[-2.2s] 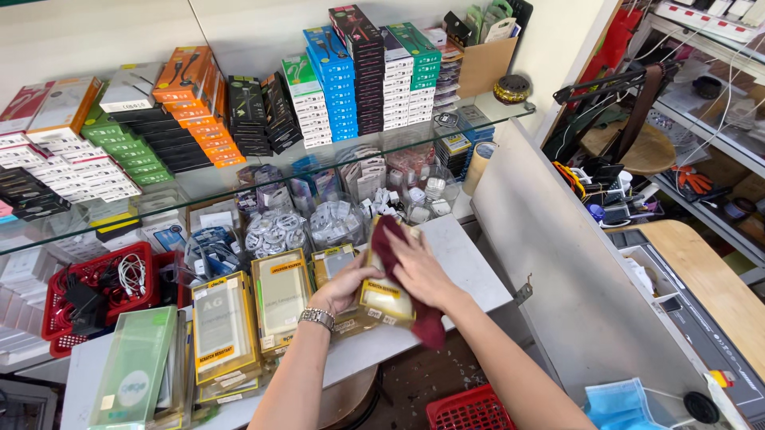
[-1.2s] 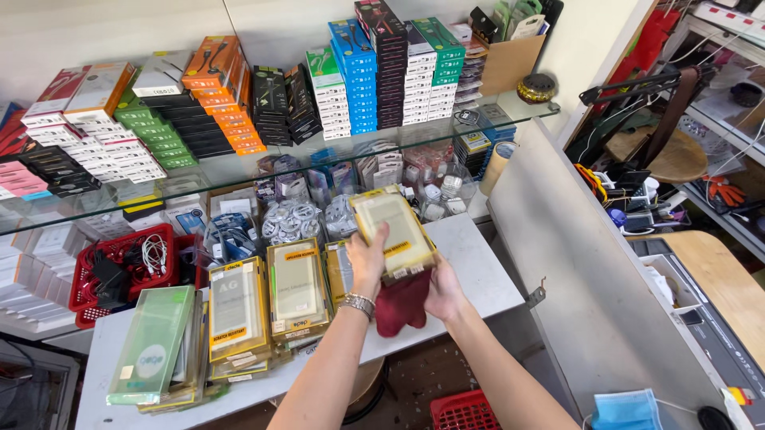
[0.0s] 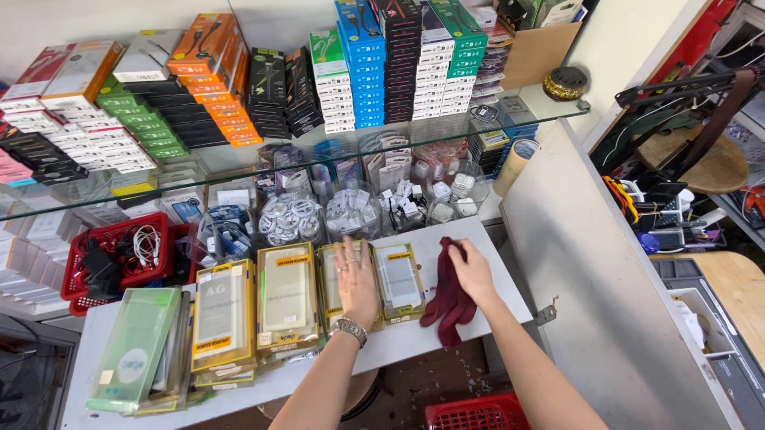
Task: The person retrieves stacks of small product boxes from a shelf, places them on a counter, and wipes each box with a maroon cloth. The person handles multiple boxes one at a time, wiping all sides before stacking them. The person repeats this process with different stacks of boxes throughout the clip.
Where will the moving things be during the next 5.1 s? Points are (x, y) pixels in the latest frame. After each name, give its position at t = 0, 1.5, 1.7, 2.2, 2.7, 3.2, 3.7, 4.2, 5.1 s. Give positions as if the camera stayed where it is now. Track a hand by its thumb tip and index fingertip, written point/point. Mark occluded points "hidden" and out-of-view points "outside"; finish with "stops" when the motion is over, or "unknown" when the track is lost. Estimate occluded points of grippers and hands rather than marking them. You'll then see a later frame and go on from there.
maroon cloth: (449, 294) (482, 291) (473, 258) (421, 309) (404, 295) (444, 272) (381, 326) (402, 347) (423, 308)
stack of yellow-edged boxes with white front: (398, 281) (442, 291) (438, 298) (393, 261) (370, 260) (390, 260) (403, 271) (397, 271) (374, 267)
left hand: (354, 278)/(361, 235) (430, 284)/(431, 275) (430, 285)/(429, 276) (379, 255)/(379, 250) (371, 256)/(374, 251) (376, 255)/(383, 249) (389, 262)/(382, 247) (383, 261)/(376, 245) (359, 263)/(357, 249)
right hand: (452, 246)/(454, 242) (485, 242)/(487, 237) (457, 258)/(458, 237) (433, 294)/(428, 277) (418, 311)/(403, 287) (417, 290)/(412, 267) (442, 244)/(405, 251) (429, 272)/(401, 276) (432, 249)/(418, 254)

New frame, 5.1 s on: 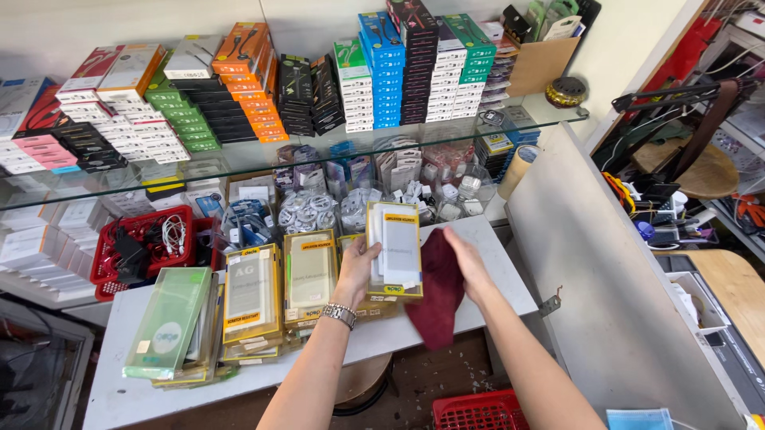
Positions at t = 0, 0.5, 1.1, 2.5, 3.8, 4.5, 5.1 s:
stack of yellow-edged boxes with white front: (394, 248) (379, 252) (364, 266) (362, 270) (362, 270) (362, 270) hidden
left hand: (379, 245)/(376, 235) (359, 245)/(335, 229) (362, 256)/(358, 249) (438, 237)/(438, 233) outside outside outside
right hand: (448, 231)/(434, 239) (396, 258)/(391, 255) (375, 253)/(377, 263) (450, 234)/(451, 232) outside outside outside

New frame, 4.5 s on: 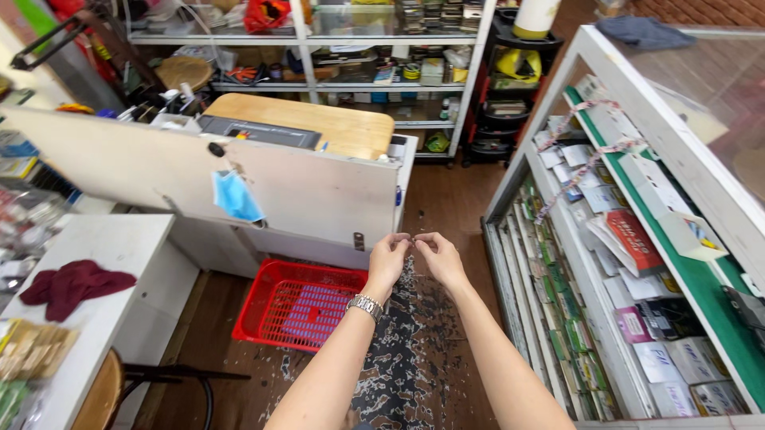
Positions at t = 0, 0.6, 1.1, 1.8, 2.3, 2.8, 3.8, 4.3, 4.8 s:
stack of black boxes with yellow and white labels: hidden (408, 8) (408, 8) (408, 8) (408, 8) (408, 22) (406, 9) (416, 4) (432, 27)
left hand: (404, 241)/(407, 237) (466, 164)/(467, 163) (469, 100)/(469, 99) (433, 33)/(428, 37) (400, 23)/(398, 31) (396, 10)/(391, 22) (396, 17)/(400, 25) (408, 14)/(412, 29) (421, 34)/(427, 52)
right hand: (418, 242)/(418, 238) (473, 164)/(471, 164) (480, 98)/(477, 100) (456, 38)/(456, 41) (430, 35)/(428, 41) (417, 40)/(415, 45) (415, 8)/(411, 22) (430, 8)/(421, 27) (445, 28)/(434, 49)

